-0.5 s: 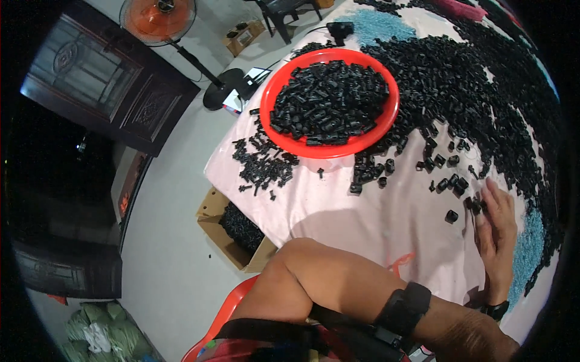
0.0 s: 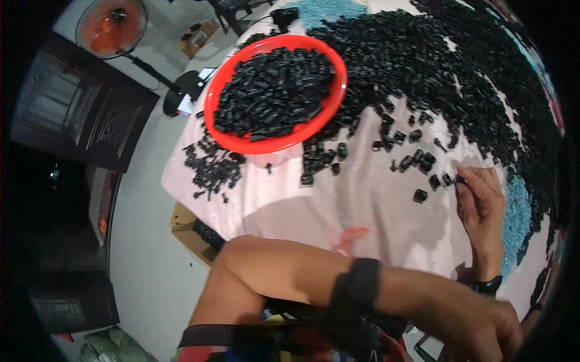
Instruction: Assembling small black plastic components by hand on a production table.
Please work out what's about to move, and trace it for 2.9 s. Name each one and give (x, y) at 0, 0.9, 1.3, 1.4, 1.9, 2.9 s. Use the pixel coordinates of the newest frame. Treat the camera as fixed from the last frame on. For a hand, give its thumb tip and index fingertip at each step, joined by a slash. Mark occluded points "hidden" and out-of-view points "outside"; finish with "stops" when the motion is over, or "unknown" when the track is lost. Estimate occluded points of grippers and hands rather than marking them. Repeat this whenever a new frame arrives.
small black plastic pin: (440, 144) (440, 148) (369, 131) hidden hidden hidden
right hand: (464, 187)/(462, 168) (493, 186)/(494, 184) (484, 185)/(485, 179) (482, 183)/(482, 178) (476, 181)/(471, 179) (469, 188)/(466, 183)

